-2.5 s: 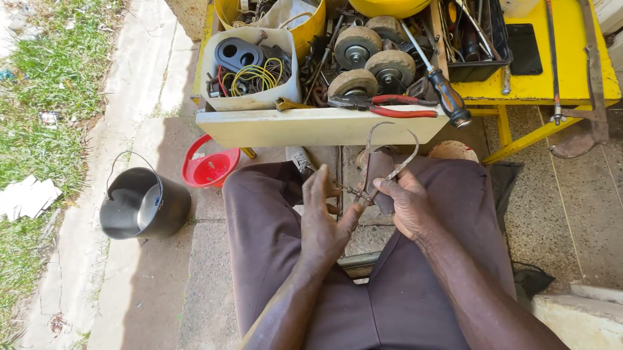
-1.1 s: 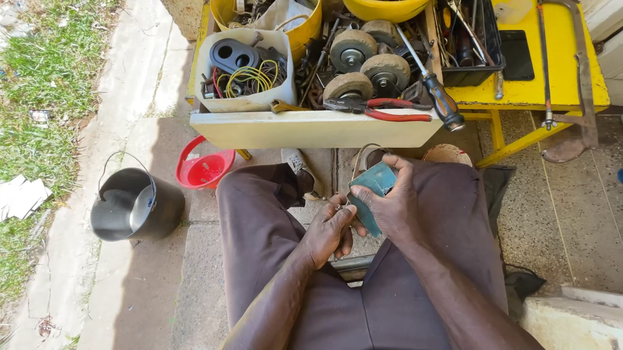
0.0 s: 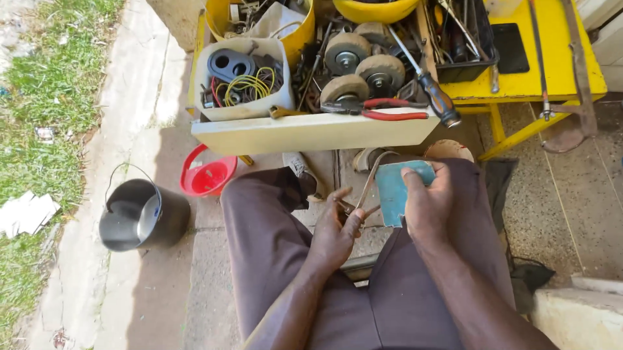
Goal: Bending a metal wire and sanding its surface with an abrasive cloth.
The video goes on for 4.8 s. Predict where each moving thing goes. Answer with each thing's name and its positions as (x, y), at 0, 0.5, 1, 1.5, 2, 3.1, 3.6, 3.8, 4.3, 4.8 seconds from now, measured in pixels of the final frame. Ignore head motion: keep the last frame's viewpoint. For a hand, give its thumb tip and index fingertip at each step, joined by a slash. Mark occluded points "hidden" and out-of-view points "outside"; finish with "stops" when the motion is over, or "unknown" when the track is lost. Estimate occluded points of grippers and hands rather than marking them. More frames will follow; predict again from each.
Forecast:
curved metal calipers: (369, 189) (358, 171) (356, 174) (339, 169) (335, 176) (315, 179) (313, 201) (314, 189) (323, 186) (327, 184)
teal and brown abrasive cloth: (399, 190) (361, 210) (336, 203) (332, 196) (322, 200) (306, 196) (310, 200) (303, 188) (311, 194) (314, 194)
left hand: (360, 210)/(350, 188) (341, 198)/(353, 195) (338, 196)/(327, 189) (341, 201)/(341, 195) (304, 197)/(317, 194) (283, 196)/(301, 181) (289, 207)/(310, 195) (281, 191)/(297, 175) (290, 196)/(306, 182) (299, 197)/(314, 183)
right hand: (403, 170)/(416, 169) (354, 189)/(364, 184) (346, 203)/(339, 186) (349, 198)/(356, 175) (351, 199)/(352, 174) (333, 204)/(343, 204) (332, 218)/(334, 214) (330, 210)/(338, 204) (332, 206)/(341, 204) (336, 197)/(344, 192)

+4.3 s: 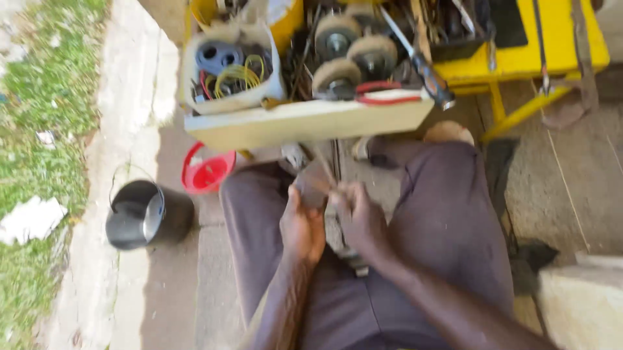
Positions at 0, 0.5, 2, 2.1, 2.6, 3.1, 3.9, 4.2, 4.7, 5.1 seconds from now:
curved metal calipers: (324, 177) (328, 174) (332, 169) (332, 169) (330, 170) (304, 169) (313, 169) (319, 171) (314, 174) (314, 185)
teal and brown abrasive cloth: (312, 185) (316, 185) (313, 175) (314, 174) (318, 178) (302, 177) (307, 175) (314, 178) (305, 172) (274, 167)
left hand: (292, 188)/(307, 174) (300, 188)/(315, 174) (310, 206)/(313, 179) (305, 201)/(312, 180) (310, 185)/(321, 163) (303, 170)/(310, 178) (313, 174)/(321, 186) (328, 174)/(330, 194) (313, 174)/(315, 174) (273, 171)/(278, 179)
right hand: (334, 196)/(343, 193) (337, 187)/(345, 181) (348, 195)/(350, 171) (346, 195)/(348, 172) (344, 198)/(343, 164) (324, 200)/(318, 163) (326, 199)/(327, 159) (332, 199)/(335, 163) (331, 210)/(325, 174) (340, 211)/(332, 179)

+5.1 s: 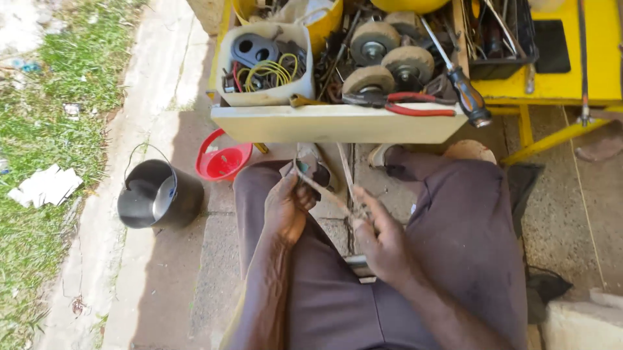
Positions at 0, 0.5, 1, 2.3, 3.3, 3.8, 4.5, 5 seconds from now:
curved metal calipers: (337, 192) (348, 191) (349, 201) (345, 218) (345, 205) (344, 211) (345, 235) (364, 247)
teal and brown abrasive cloth: (297, 169) (290, 172) (302, 176) (319, 187) (345, 191) (359, 201) (372, 215) (366, 210)
left hand: (295, 172)/(299, 182) (294, 175)/(300, 175) (286, 175)/(310, 186) (316, 185)/(289, 151) (351, 195)/(345, 198) (363, 208)/(351, 207) (372, 214)/(362, 215) (372, 266)/(370, 207)
right hand: (360, 222)/(355, 188) (371, 223)/(367, 189) (382, 225)/(367, 198) (364, 234)/(343, 232) (362, 227)/(342, 230) (360, 227)/(352, 237) (387, 185)/(381, 177) (370, 210)/(369, 208)

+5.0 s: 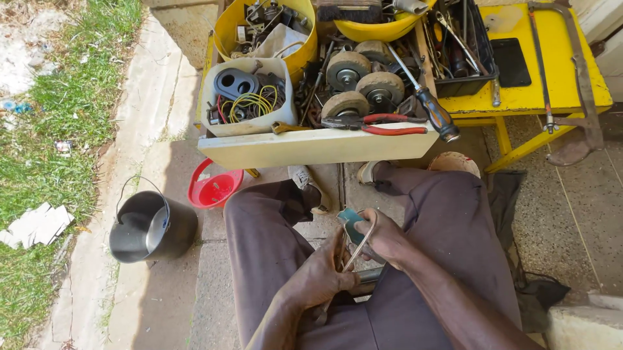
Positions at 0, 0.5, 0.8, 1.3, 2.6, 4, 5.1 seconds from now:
curved metal calipers: (349, 261) (333, 241) (343, 247) (340, 245) (337, 234) (334, 244) (336, 216)
teal and brown abrasive cloth: (351, 224) (353, 211) (360, 229) (366, 233) (351, 205) (350, 237) (351, 214)
left hand: (357, 279)/(353, 220) (342, 257)/(353, 241) (345, 263)/(345, 260) (342, 257)/(347, 255) (342, 253)/(345, 245) (344, 246)/(349, 217) (341, 233)/(330, 188)
right hand: (355, 224)/(354, 222) (342, 207)/(353, 209) (338, 222)/(350, 232) (349, 218)/(353, 219) (343, 200)/(361, 180) (341, 215)/(348, 223) (343, 214)/(342, 224)

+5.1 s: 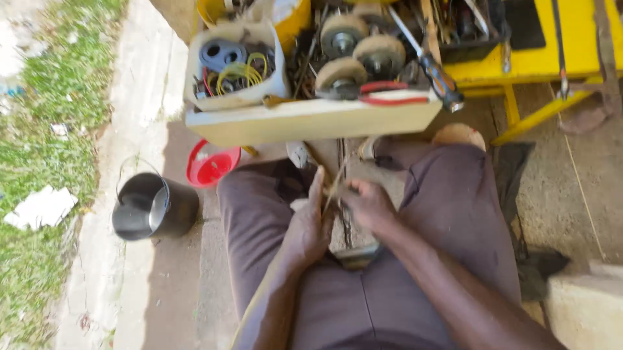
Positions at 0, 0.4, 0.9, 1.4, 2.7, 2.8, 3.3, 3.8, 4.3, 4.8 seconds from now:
teal and brown abrasive cloth: (346, 192) (352, 179) (342, 187) (337, 197) (347, 186) (356, 172) (356, 176) (347, 190) (348, 189) (381, 160)
left hand: (336, 212)/(323, 165) (329, 214)/(318, 166) (328, 211)/(313, 164) (326, 212)/(314, 163) (329, 211)/(316, 164) (330, 215)/(318, 167) (331, 213)/(321, 170) (331, 221)/(342, 209) (335, 221)/(336, 183) (332, 210)/(339, 192)
right hand: (337, 193)/(337, 203) (341, 174)/(342, 186) (337, 192)/(333, 196) (327, 200)/(328, 199) (337, 181)/(339, 189) (347, 163)/(349, 169) (348, 174)/(350, 177) (343, 182)/(347, 193) (339, 178)/(348, 195) (374, 144)/(376, 155)

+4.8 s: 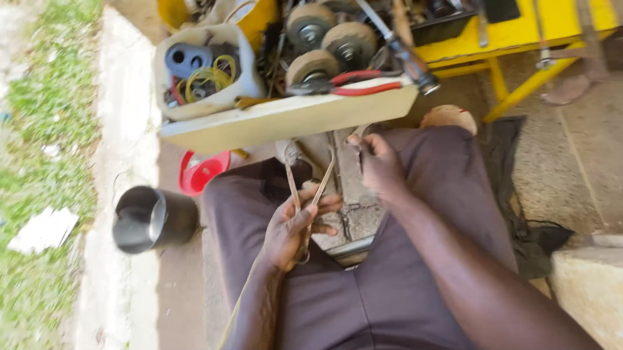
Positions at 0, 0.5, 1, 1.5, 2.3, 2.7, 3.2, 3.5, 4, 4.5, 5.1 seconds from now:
curved metal calipers: (307, 199) (298, 198) (313, 202) (312, 197) (313, 202) (308, 211) (341, 225) (371, 216) (330, 151) (296, 153) (310, 145)
teal and brown abrasive cloth: (362, 152) (330, 188) (366, 144) (322, 202) (317, 197) (313, 201) (346, 208) (428, 190) (406, 142) (348, 95) outside
red-handled pliers: (337, 85) (337, 85) (337, 85) (337, 85) (337, 85) (337, 85) (337, 85) (337, 85) (337, 85) (337, 85) outside
left hand: (315, 208)/(322, 188) (311, 206)/(317, 188) (320, 215)/(329, 200) (334, 218)/(328, 190) (335, 215)/(334, 208) (338, 218)/(332, 218) (358, 222)/(366, 211) (376, 219)/(384, 220) (329, 147)/(339, 145) (292, 161)/(306, 161) (318, 163)/(318, 138)
right hand: (352, 136)/(357, 147) (314, 180)/(326, 182) (364, 125)/(369, 132) (303, 201)/(311, 193) (307, 189)/(313, 187) (304, 194)/(305, 194) (336, 217)/(330, 197) (411, 194)/(410, 164) (381, 154)/(400, 115) (344, 104)/(351, 82) outside

